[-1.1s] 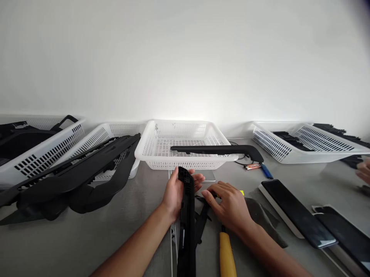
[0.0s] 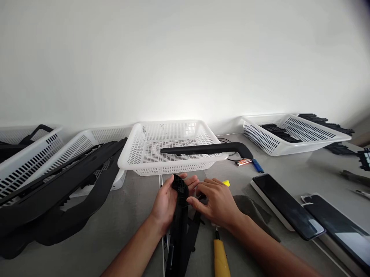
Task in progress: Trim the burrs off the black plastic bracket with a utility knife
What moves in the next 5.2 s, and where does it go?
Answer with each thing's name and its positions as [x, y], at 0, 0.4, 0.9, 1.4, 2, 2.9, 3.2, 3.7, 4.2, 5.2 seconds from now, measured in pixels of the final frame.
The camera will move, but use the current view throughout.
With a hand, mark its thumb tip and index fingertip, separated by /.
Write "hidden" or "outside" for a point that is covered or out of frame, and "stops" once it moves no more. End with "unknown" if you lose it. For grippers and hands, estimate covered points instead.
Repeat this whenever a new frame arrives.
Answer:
long black plastic bracket: [178, 245] [177, 246] [177, 246] [176, 247] [177, 248] [174, 247] [188, 250] [186, 251] [190, 254] [192, 253]
yellow and black utility knife: [208, 195] [210, 193] [212, 189] [213, 188] [215, 185] [214, 188] [215, 189] [212, 190] [217, 187] [217, 186]
left hand: [175, 175]/[186, 176] [178, 177]/[185, 175] [179, 178]/[185, 177] [181, 181]/[186, 178] [185, 182]/[190, 180] [181, 178]/[184, 177] [194, 184]/[194, 184] [185, 180]/[186, 181] [189, 187]/[187, 186] [189, 188]/[190, 185]
right hand: [187, 197]/[199, 200] [190, 193]/[201, 196] [192, 187]/[203, 192] [193, 186]/[204, 192] [199, 181]/[209, 189] [196, 187]/[206, 195] [196, 183]/[201, 191] [195, 184]/[201, 195] [201, 177]/[210, 190] [200, 178]/[209, 191]

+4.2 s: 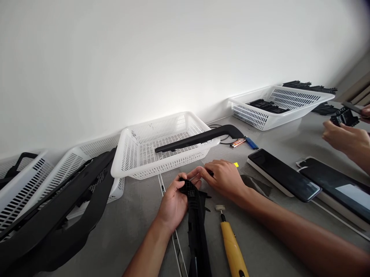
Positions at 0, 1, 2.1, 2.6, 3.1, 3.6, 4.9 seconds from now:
long black plastic bracket: [198, 243] [199, 242] [207, 237] [205, 236] [200, 237] stops
yellow and black utility knife: [214, 174] [214, 172] [216, 186] [215, 184] [200, 179] [202, 172] [204, 182]
left hand: [186, 180]/[184, 179] [186, 181]/[187, 179] [185, 181]/[186, 177] [191, 183]/[184, 177] [177, 180]/[173, 175] [168, 172]/[174, 175] [171, 172]/[177, 172]
right hand: [198, 167]/[209, 178] [196, 169]/[208, 179] [190, 179]/[201, 184] [193, 179]/[196, 180] [191, 182]/[204, 183] [199, 174]/[201, 174] [194, 185]/[207, 181]

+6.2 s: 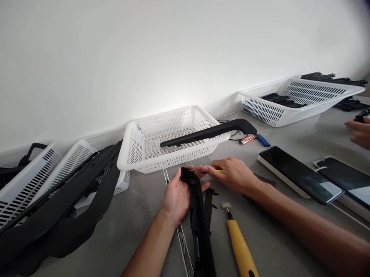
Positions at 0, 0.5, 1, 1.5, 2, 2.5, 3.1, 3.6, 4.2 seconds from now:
left hand: [180, 167]/[191, 167] [179, 167]/[190, 167] [179, 167]/[189, 167] [181, 167]/[189, 168] [183, 167]/[188, 168] [183, 167]/[187, 168] [184, 167]/[188, 168] [181, 166]/[185, 167] [179, 166]/[184, 167]

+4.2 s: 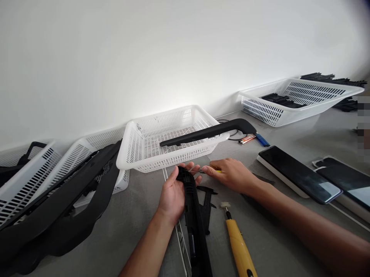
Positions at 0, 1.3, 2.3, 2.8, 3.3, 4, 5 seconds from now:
yellow and black utility knife: [217, 172] [217, 171] [216, 172] [213, 176] [215, 172] [213, 179] [215, 176]
right hand: [201, 167]/[218, 177] [200, 165]/[216, 177] [199, 167]/[214, 178] [198, 173]/[214, 182] [200, 167]/[215, 177] [197, 179]/[214, 184] [199, 173]/[217, 182]

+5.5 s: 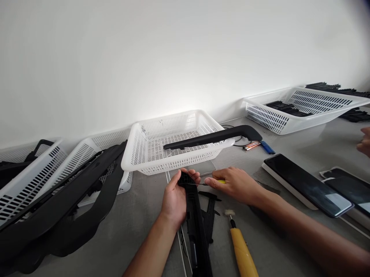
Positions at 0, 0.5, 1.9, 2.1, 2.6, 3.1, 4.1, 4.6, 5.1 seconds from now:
yellow and black utility knife: [220, 182] [220, 179] [220, 181] [220, 179] [221, 180] [223, 176] [225, 176] [224, 183] [225, 186]
left hand: [181, 169]/[184, 171] [184, 172]/[184, 171] [188, 176]/[185, 172] [186, 176]/[184, 172] [186, 176]/[184, 173] stops
right hand: [203, 177]/[222, 189] [203, 177]/[221, 189] [204, 176]/[222, 188] [204, 175]/[221, 187] [204, 174]/[222, 186] [205, 173]/[224, 184] [207, 174]/[226, 185] [206, 181]/[229, 187] [206, 186]/[230, 191]

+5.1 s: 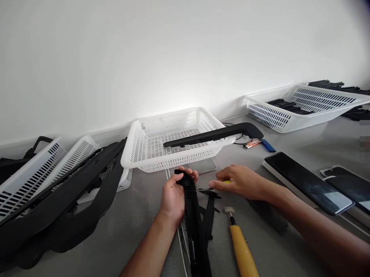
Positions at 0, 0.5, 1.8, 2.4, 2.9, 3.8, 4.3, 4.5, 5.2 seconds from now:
long black plastic bracket: [195, 234] [195, 235] [196, 234] [197, 234] [196, 232] [200, 210] [195, 210] [183, 207] [189, 202]
yellow and black utility knife: [225, 183] [226, 184] [216, 186] [218, 189] [217, 190] [223, 170] [222, 174] [219, 180] [221, 175]
left hand: [183, 174]/[181, 170] [183, 174]/[181, 171] [185, 175]/[183, 171] [186, 175]/[184, 171] [185, 171]/[185, 168] [189, 167]/[205, 188] [181, 165]/[205, 185] [176, 163]/[200, 185] [184, 168]/[209, 193]
right hand: [206, 183]/[230, 188] [207, 186]/[233, 187] [201, 184]/[222, 189] [201, 191]/[223, 192] [202, 199]/[220, 192] [208, 169]/[230, 177] [206, 175]/[228, 184] [204, 180]/[227, 189] [206, 174]/[229, 184]

